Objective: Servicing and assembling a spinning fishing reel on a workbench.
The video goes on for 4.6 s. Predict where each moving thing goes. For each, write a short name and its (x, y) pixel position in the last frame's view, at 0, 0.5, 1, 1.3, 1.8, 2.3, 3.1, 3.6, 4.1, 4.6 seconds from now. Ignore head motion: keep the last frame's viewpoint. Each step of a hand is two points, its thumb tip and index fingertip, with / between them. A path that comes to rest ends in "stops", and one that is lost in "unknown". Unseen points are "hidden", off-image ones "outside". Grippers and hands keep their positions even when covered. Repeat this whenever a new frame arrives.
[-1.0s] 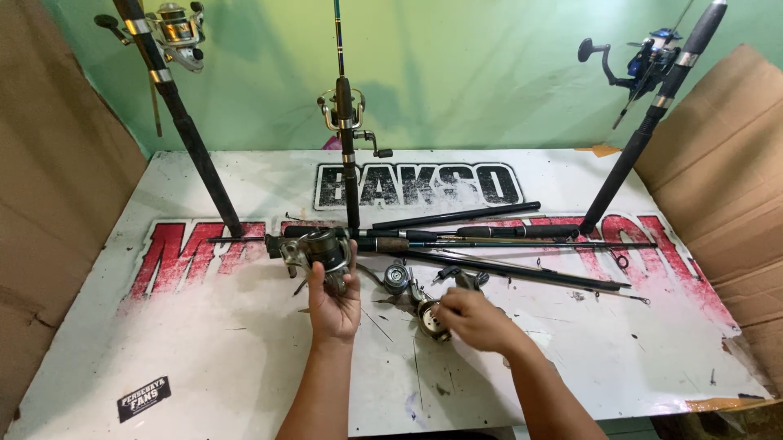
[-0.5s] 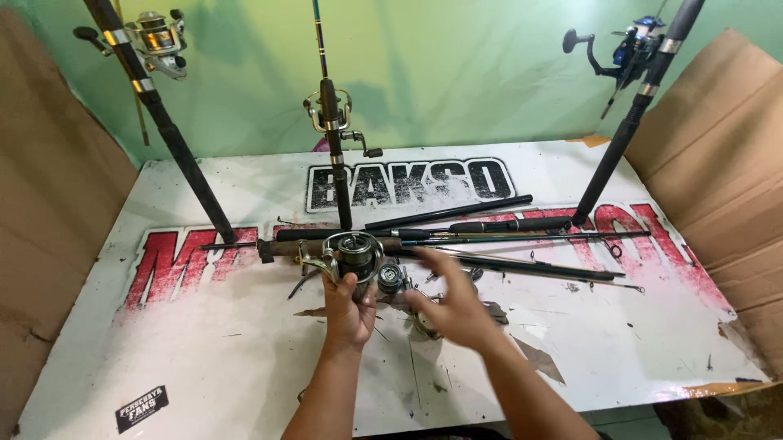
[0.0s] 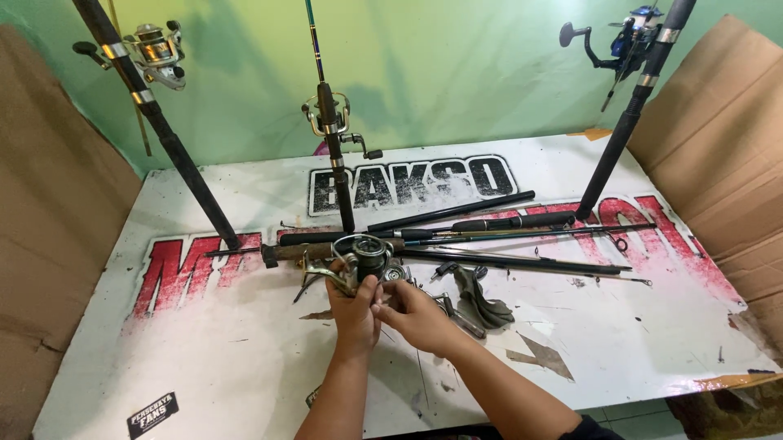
silver spinning reel with dark spool: (363, 262) (358, 264) (388, 278) (395, 290) (389, 287) (389, 273) (403, 285) (401, 287) stops
left hand: (375, 277)/(344, 265) (370, 273)/(342, 262) (406, 298)/(379, 271) (414, 314)/(394, 277) (384, 306)/(370, 278) (382, 285)/(372, 264) (409, 304)/(398, 275) (405, 306)/(388, 277) (394, 288)/(385, 277) (389, 288)/(383, 279)
right hand: (379, 310)/(380, 291) (420, 290)/(408, 281) (423, 286)/(414, 282) (417, 270)/(413, 264) (420, 280)/(406, 274) (426, 275)/(430, 283) (415, 285)/(431, 292) (417, 279)/(417, 280) (414, 282)/(415, 280) (417, 272)/(416, 274)

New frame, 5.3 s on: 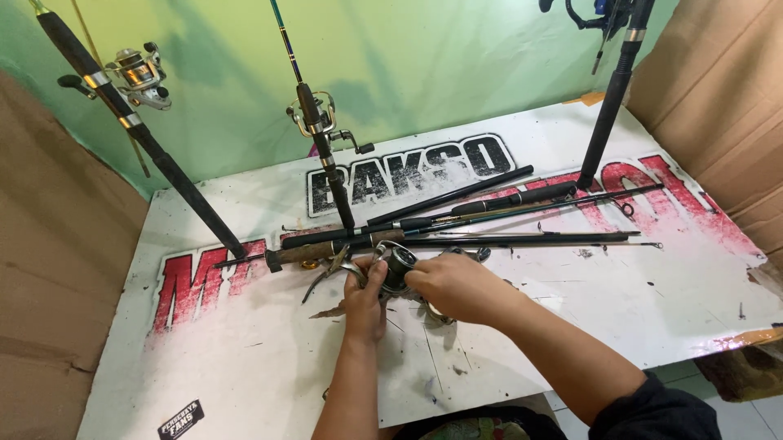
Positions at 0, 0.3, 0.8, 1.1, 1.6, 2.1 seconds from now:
silver spinning reel with dark spool: (391, 269) (400, 278) (407, 287) (402, 289) (397, 280) (391, 266)
left hand: (380, 260)/(377, 261) (402, 272)/(390, 271) (396, 274)/(393, 275) (391, 277)/(388, 276) (379, 268)/(381, 267) (370, 261)/(373, 261)
right hand: (421, 283)/(420, 287) (410, 272)/(417, 275) (408, 269)/(415, 264) (414, 265)/(416, 265) (421, 270)/(419, 272) (424, 266)/(421, 267)

